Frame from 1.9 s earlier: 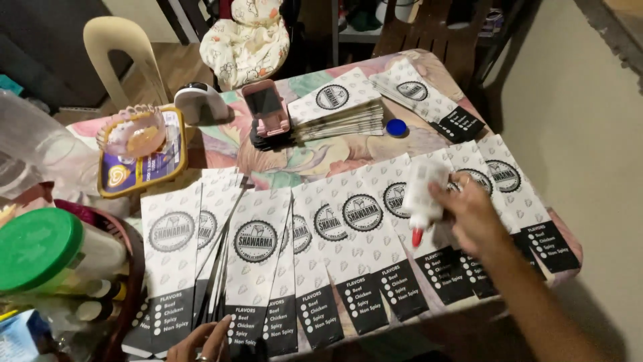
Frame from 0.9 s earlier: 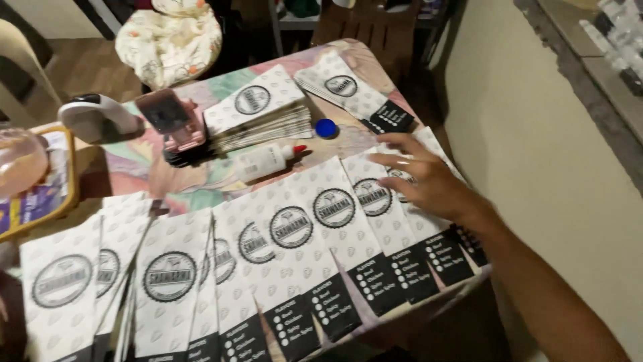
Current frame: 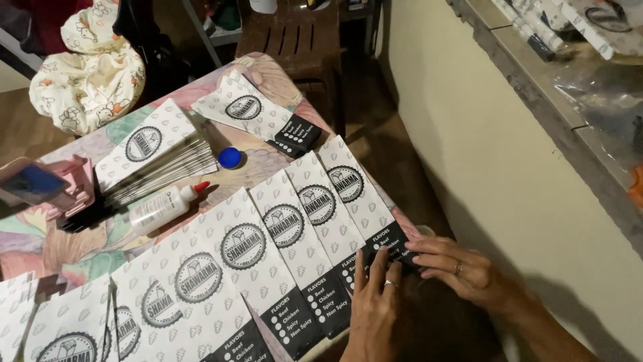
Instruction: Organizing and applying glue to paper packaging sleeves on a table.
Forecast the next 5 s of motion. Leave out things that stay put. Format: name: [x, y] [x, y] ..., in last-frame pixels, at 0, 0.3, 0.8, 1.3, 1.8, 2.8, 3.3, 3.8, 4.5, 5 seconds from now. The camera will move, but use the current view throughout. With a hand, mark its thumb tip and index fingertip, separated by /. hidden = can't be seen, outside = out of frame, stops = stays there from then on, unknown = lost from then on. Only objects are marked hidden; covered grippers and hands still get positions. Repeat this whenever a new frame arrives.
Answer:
left hand: [390, 287]/[398, 266] [402, 288]/[404, 273] [407, 298]/[406, 279] [403, 278]/[397, 270] [409, 273]/[394, 263] [414, 274]/[394, 258] [421, 270]/[394, 258] [420, 273]/[400, 267] [357, 315]/[360, 306] [359, 317]/[362, 308]
right hand: [423, 276]/[414, 261] [427, 273]/[420, 261] [424, 263]/[422, 261] [410, 257]/[417, 245] [414, 255]/[419, 251] [425, 248]/[416, 245] [441, 243]/[429, 236] [467, 263]/[457, 251] [394, 298]/[380, 288] [392, 296]/[386, 291]

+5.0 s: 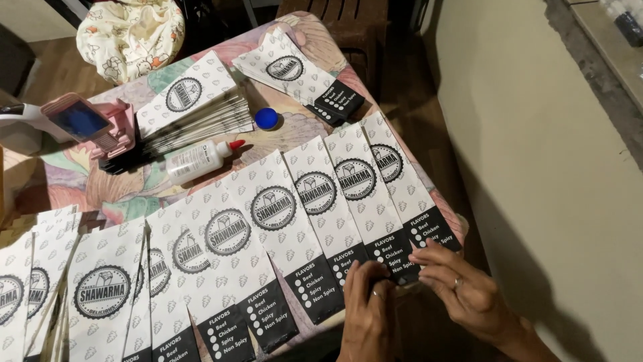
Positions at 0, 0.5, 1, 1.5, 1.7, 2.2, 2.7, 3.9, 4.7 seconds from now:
left hand: [389, 295]/[393, 286] [390, 281]/[386, 275] [390, 308]/[387, 269] [384, 282]/[387, 271] [381, 288]/[387, 270] [389, 289]/[391, 274] [390, 300]/[393, 290] [357, 298]/[350, 299] [356, 298]/[346, 287]
right hand: [425, 280]/[419, 273] [417, 270]/[429, 276] [410, 266]/[411, 259] [402, 268]/[409, 255] [413, 264]/[410, 258] [405, 268]/[410, 257] [411, 283]/[399, 267] [377, 288]/[382, 291] [374, 282]/[373, 273]

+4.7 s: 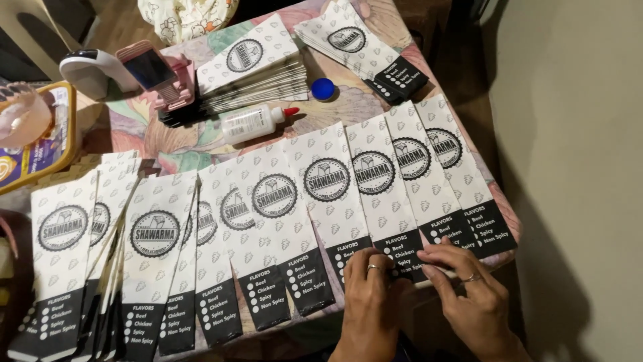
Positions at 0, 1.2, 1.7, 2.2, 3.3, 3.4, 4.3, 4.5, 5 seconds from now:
shawarma paper sleeve: [337, 209] [337, 209] [342, 213] [342, 214] [343, 213] [342, 211] [336, 217] [337, 217] [365, 207]
shawarma paper sleeve: [286, 226] [286, 226] [286, 226] [286, 226] [286, 226] [286, 226] [286, 226] [286, 226] [311, 224]
left hand: [399, 278]/[392, 266] [376, 306]/[372, 292] [355, 306]/[350, 295] [352, 296]/[351, 298] [342, 293]/[344, 281] [343, 296]/[345, 283] [340, 294]/[344, 288] [330, 311]/[324, 294] [331, 312]/[330, 293]
right hand: [422, 266]/[424, 256] [416, 284]/[404, 266] [384, 304]/[378, 286] [378, 288]/[381, 286] [366, 289]/[374, 262] [372, 288]/[376, 261] [388, 276]/[372, 271] [366, 297]/[354, 279] [375, 289]/[361, 277]

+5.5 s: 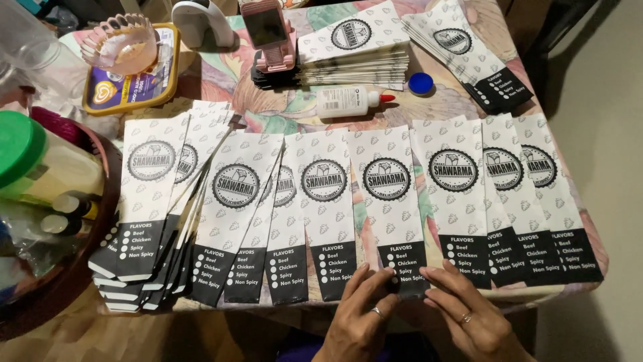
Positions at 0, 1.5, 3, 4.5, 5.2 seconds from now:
shawarma paper sleeve: [394, 210] [390, 209] [406, 206] [401, 207] [401, 207]
shawarma paper sleeve: [329, 214] [329, 214] [353, 215] stops
left hand: [385, 306]/[392, 298] [385, 285]/[389, 275] [403, 302]/[381, 268] [352, 299]/[349, 292] [344, 292]/[346, 282]
right hand: [432, 309]/[426, 292] [401, 284]/[416, 266] [429, 285]/[422, 265] [367, 294]/[379, 277] [387, 280]/[385, 269]

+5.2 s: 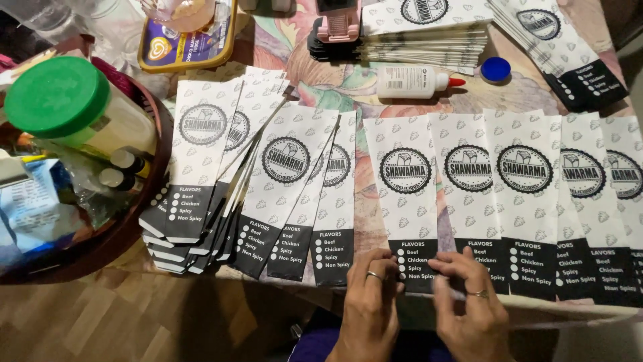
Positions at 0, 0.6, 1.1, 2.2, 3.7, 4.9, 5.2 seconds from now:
shawarma paper sleeve: [409, 205] [407, 203] [404, 203] [418, 198] [436, 197] stops
shawarma paper sleeve: [336, 201] [336, 201] [336, 201] [359, 194] [382, 195] stops
left hand: [391, 280]/[397, 271] [403, 277]/[396, 258] [392, 289]/[400, 266] [418, 290]/[386, 237] [375, 274]/[371, 275] [359, 278]/[370, 259] [379, 268]/[372, 255]
right hand: [438, 274]/[438, 263] [435, 276]/[437, 266] [439, 274]/[435, 263] [432, 283]/[429, 267] [401, 275]/[406, 273] [407, 272]/[406, 256] [409, 270]/[405, 256]

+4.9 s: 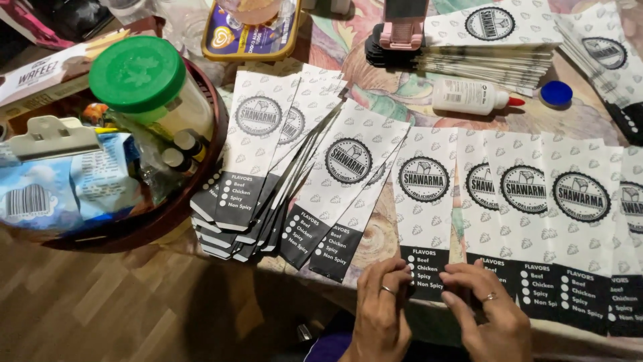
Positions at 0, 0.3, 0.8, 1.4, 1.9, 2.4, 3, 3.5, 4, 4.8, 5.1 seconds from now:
shawarma paper sleeve: [424, 213] [423, 215] [424, 215] [453, 213] stops
shawarma paper sleeve: [361, 204] [361, 204] [361, 204] [403, 206] [396, 206] [389, 207] [389, 206] [393, 206] [391, 205] [383, 206] [383, 206]
shawarma paper sleeve: [335, 188] [335, 188] [335, 188] [369, 195] [355, 197] stops
left hand: [393, 294]/[408, 277] [415, 287]/[410, 273] [374, 302]/[396, 262] [426, 274]/[414, 246] [334, 278]/[343, 242] [364, 295]/[374, 279] [374, 282]/[371, 283] [374, 280]/[372, 270] [382, 273]/[376, 267] [381, 273]/[375, 264] [368, 277]/[372, 266]
right hand: [443, 294]/[444, 278] [446, 293]/[444, 278] [450, 298]/[446, 283] [462, 294]/[456, 281] [396, 300]/[395, 281] [397, 302]/[395, 282] [402, 288]/[405, 288] [402, 280]/[402, 271] [409, 284]/[404, 271] [406, 283]/[402, 269] [385, 283]/[401, 266]

